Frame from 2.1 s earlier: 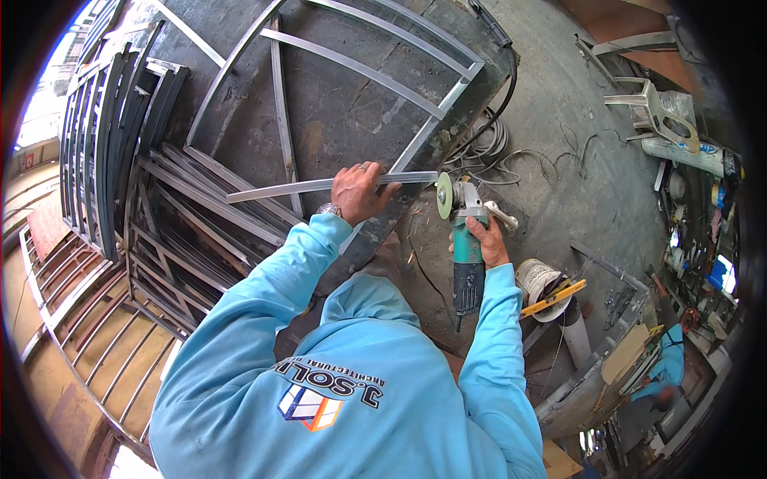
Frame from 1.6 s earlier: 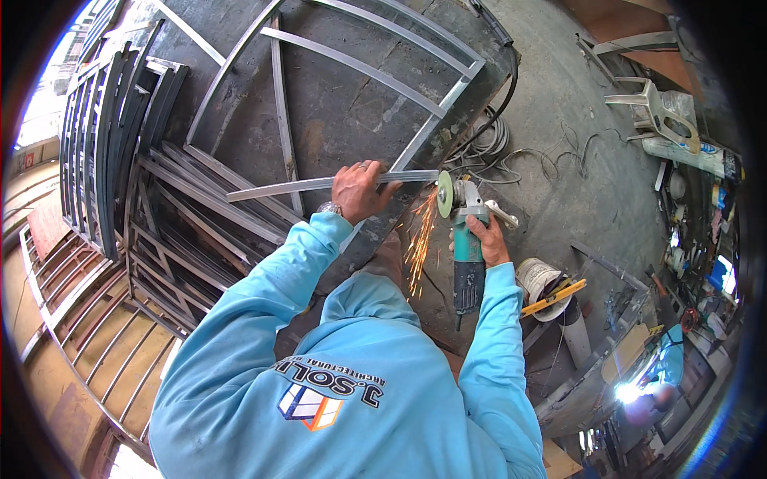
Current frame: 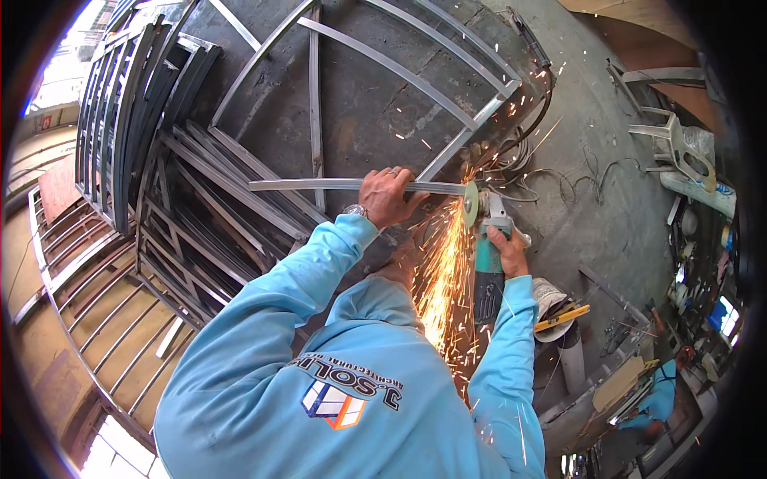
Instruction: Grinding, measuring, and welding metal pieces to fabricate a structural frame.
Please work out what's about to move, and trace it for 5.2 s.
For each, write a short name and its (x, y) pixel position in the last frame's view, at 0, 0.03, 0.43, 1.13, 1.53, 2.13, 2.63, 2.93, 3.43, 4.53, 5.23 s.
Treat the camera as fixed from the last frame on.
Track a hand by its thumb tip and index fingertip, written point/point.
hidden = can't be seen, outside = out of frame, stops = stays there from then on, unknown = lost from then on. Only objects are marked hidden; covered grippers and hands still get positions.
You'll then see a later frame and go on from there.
teal angle grinder: (489, 254) (487, 255) (490, 261) (490, 258) (491, 251) (485, 262) (487, 260) (486, 258) (489, 251) (484, 260) (482, 292)
left hand: (424, 195)/(411, 181) (424, 195)/(411, 180) (418, 192)/(411, 176) (421, 194)/(411, 179) (423, 193)/(412, 179) (422, 194)/(414, 176) (420, 193)/(410, 179) (421, 194)/(410, 181) (424, 194)/(410, 183) (420, 196)/(413, 181) (408, 195)/(385, 190)
right hand: (489, 229)/(491, 221) (488, 232)/(489, 224) (494, 238)/(492, 227) (489, 231)/(489, 221) (492, 221)/(493, 212) (486, 234)/(486, 228) (489, 235)/(490, 225) (486, 231)/(488, 221) (491, 223)/(491, 215) (486, 236)/(487, 225) (488, 272)/(485, 260)

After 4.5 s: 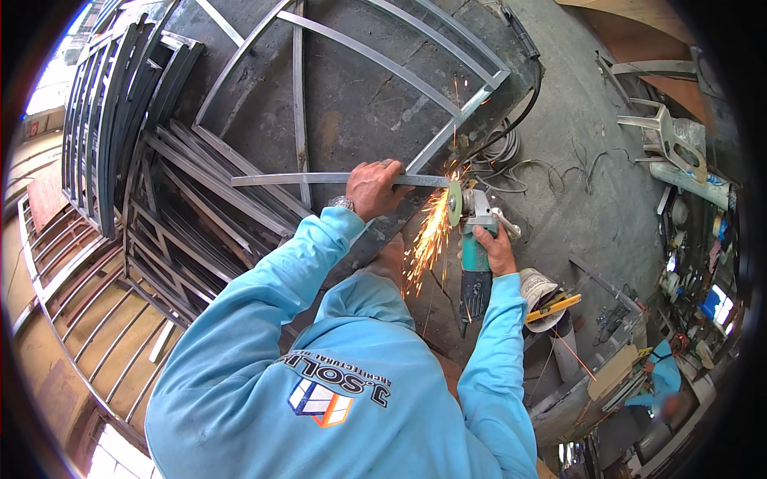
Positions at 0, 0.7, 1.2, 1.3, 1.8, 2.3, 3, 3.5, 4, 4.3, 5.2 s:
teal angle grinder: (475, 253) (472, 285) (464, 295) (463, 295) (461, 300) (461, 299) (460, 296) (458, 299) (452, 302) (450, 296) (455, 292)
short square metal tube: (340, 177) (330, 175) (277, 164) (276, 163) stops
left hand: (408, 188)/(400, 174) (396, 189)/(373, 183) (328, 184)/(313, 180) (326, 187)/(312, 181) (323, 191)/(300, 176) (325, 193)/(302, 176) (325, 195)/(301, 181) (320, 189)/(296, 177) (319, 193)/(293, 177) (313, 190)/(288, 175) (296, 200)/(283, 170)
right hand: (476, 228)/(476, 217) (478, 264)/(475, 253) (474, 274)/(471, 264) (474, 275)/(468, 266) (469, 282)/(468, 272) (470, 281)/(469, 269) (470, 275)/(470, 264) (466, 279)/(464, 270) (459, 281)/(459, 272) (458, 278)/(458, 269) (462, 274)/(461, 262)

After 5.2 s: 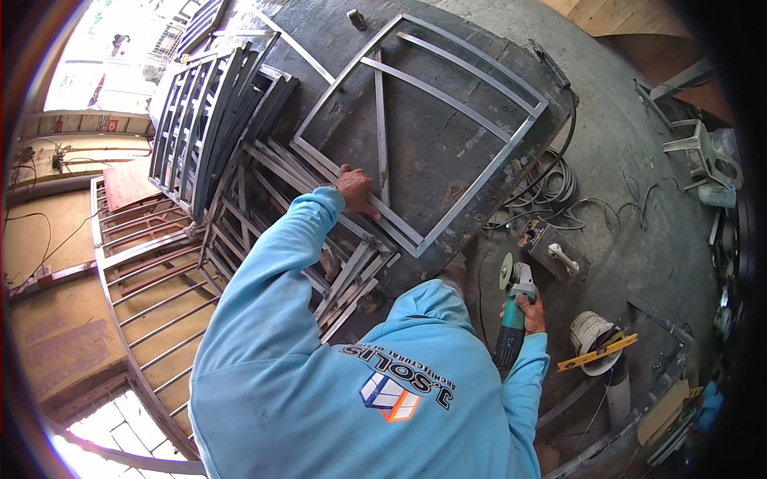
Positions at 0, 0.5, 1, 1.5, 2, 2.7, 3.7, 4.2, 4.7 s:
teal angle grinder: (513, 314) (523, 311) (544, 262) (546, 249) (547, 251) (545, 249) (545, 258) (546, 246) (547, 239)
short square metal tube: (355, 187) (429, 180) (446, 177) (438, 175) (440, 175) (439, 169) stops
left hand: (375, 219)/(365, 193) (447, 200)/(429, 183) (471, 196)/(448, 187) (473, 198)/(450, 190) (474, 198)/(450, 189) (470, 195)/(452, 181) (473, 189)/(457, 177) stops
right hand: (519, 294)/(520, 286) (528, 294)/(529, 285) (547, 235)/(547, 233) (544, 226)/(548, 221) (545, 226)/(550, 220) (547, 223)/(547, 220) (548, 233)/(546, 233) (545, 220)/(546, 219) (544, 215)/(548, 212)

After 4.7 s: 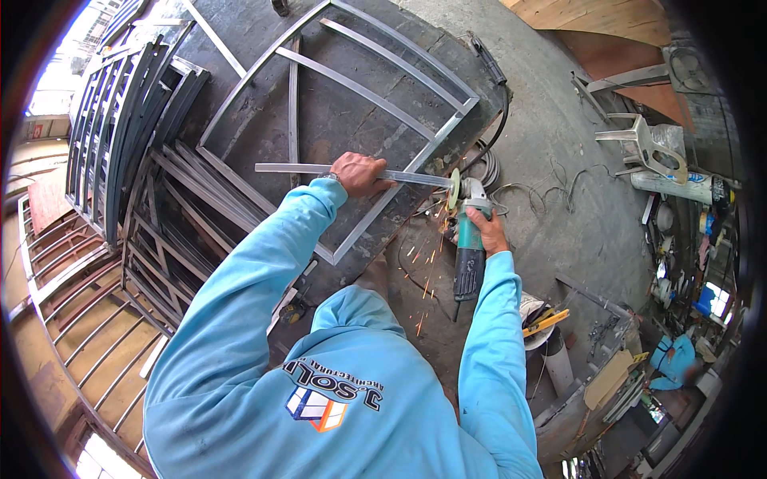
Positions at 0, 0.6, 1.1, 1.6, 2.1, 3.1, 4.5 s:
teal angle grinder: (470, 235) (469, 323) (459, 344) (472, 323) (474, 295) (393, 295) (223, 312)
short square metal tube: (354, 171) (349, 180) (272, 199) (259, 190) (260, 194) (267, 199) (267, 199)
left hand: (392, 185)/(373, 173) (378, 187)/(377, 174) (314, 203)/(302, 199) (301, 211)/(288, 191) (296, 225)/(285, 198) (424, 305)/(409, 279) (233, 329)/(219, 317)
right hand: (467, 212)/(471, 207) (484, 307)/(467, 306) (471, 329)/(459, 329) (484, 306)/(471, 307) (487, 277)/(478, 271) (391, 285)/(373, 244) (424, 246)/(420, 236)

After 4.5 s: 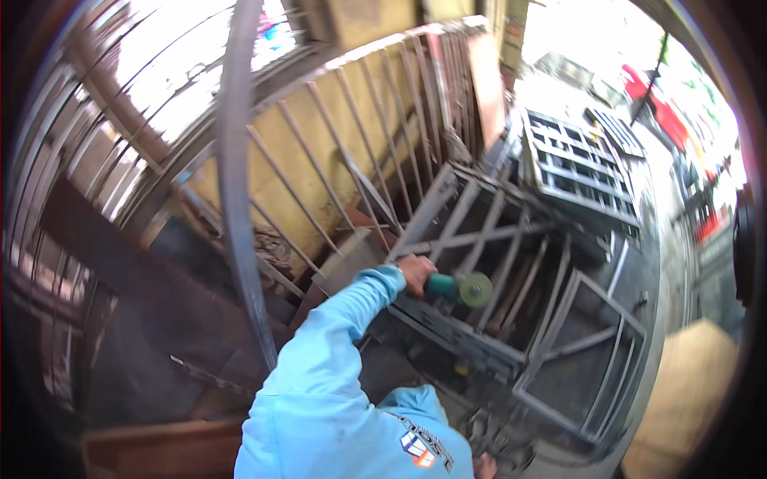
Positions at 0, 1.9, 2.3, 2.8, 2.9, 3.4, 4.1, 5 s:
short square metal tube: (551, 333) (551, 333) (551, 333) (551, 330) (547, 322) (593, 357) (601, 449) outside
left hand: (419, 292)/(430, 277) (483, 408)/(495, 406) (480, 411)/(489, 403) (505, 363)/(519, 364) (504, 357)/(514, 360) (555, 397)/(570, 397) (596, 370)/(588, 356) (603, 400)/(599, 394)
right hand: (487, 442)/(492, 437) outside outside outside outside outside (550, 467)/(547, 473) outside

